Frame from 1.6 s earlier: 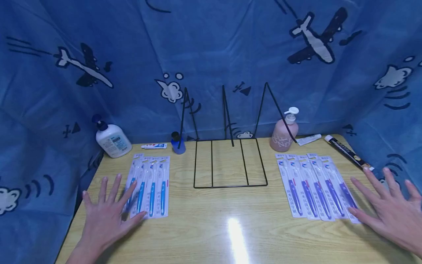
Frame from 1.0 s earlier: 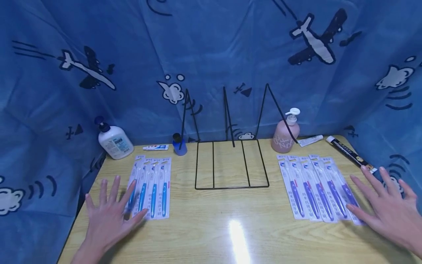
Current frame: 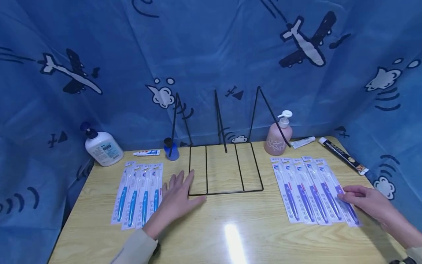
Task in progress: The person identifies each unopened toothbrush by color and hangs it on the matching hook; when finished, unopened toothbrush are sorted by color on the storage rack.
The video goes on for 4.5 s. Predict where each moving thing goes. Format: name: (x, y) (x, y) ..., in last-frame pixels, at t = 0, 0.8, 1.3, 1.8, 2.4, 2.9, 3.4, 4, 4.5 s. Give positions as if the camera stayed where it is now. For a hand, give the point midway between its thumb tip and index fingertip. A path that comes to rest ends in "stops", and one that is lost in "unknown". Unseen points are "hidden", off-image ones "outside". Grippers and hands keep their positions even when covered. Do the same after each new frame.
packaged purple toothbrush: (340, 192) (342, 190) (318, 170) (299, 178) (272, 147) (260, 117) stops
right hand: (335, 189) (334, 184) (317, 175) (299, 183) (272, 154) (258, 126) (263, 121) (309, 149) (320, 177)

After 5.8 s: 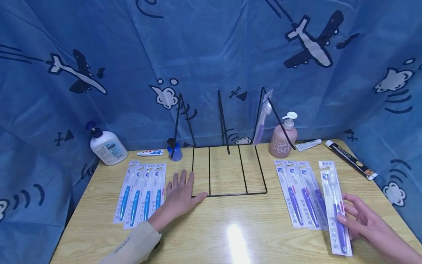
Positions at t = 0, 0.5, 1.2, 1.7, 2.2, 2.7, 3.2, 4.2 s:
packaged purple toothbrush: (335, 208) (312, 185) (286, 167) (271, 135) (265, 121) stops
packaged purple toothbrush: (318, 196) (318, 196) (318, 196) (318, 196) (318, 196) (318, 196) (318, 196) (332, 206)
right hand: (327, 199) (310, 191) (285, 174) (270, 146) (266, 130) (287, 133) (313, 169) (325, 197)

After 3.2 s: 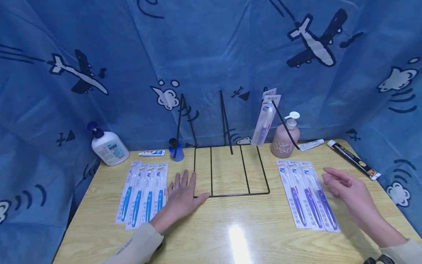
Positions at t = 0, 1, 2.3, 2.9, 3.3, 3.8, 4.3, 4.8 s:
packaged purple toothbrush: (322, 197) (336, 206) (306, 182) (286, 157) (271, 131) stops
right hand: (316, 169) (328, 197) (305, 183) (285, 166) (268, 142) (274, 138) (289, 152) (305, 177)

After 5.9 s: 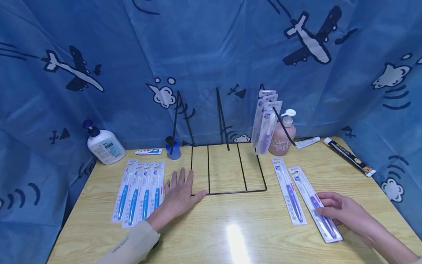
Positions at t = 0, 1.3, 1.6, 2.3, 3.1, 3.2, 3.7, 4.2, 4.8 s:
packaged purple toothbrush: (315, 204) (299, 177) (294, 176) (276, 142) (270, 125) (269, 125) (267, 130) stops
right hand: (310, 197) (299, 182) (294, 183) (274, 153) (269, 134) (269, 134) (279, 148) (290, 181) (291, 199)

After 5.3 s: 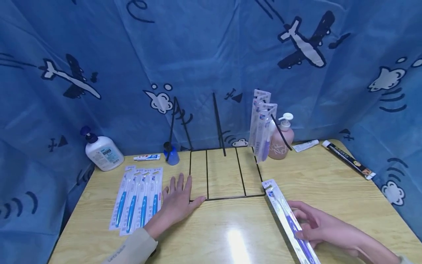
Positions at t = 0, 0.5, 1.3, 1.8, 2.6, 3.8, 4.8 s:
packaged purple toothbrush: (290, 223) (299, 203) (293, 184) (274, 152) (268, 144) stops
right hand: (287, 212) (296, 194) (293, 186) (273, 161) (265, 181) (235, 177) (234, 177)

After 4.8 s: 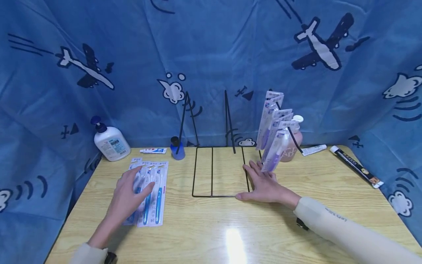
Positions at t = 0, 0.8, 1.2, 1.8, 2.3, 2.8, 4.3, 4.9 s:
packaged blue toothbrush: (131, 183) (127, 189) (117, 190) (127, 174) (144, 171) (177, 184) (190, 121) (190, 118)
left hand: (151, 172) (127, 182) (125, 184) (133, 173) (151, 177) (179, 194) (194, 134) (170, 137)

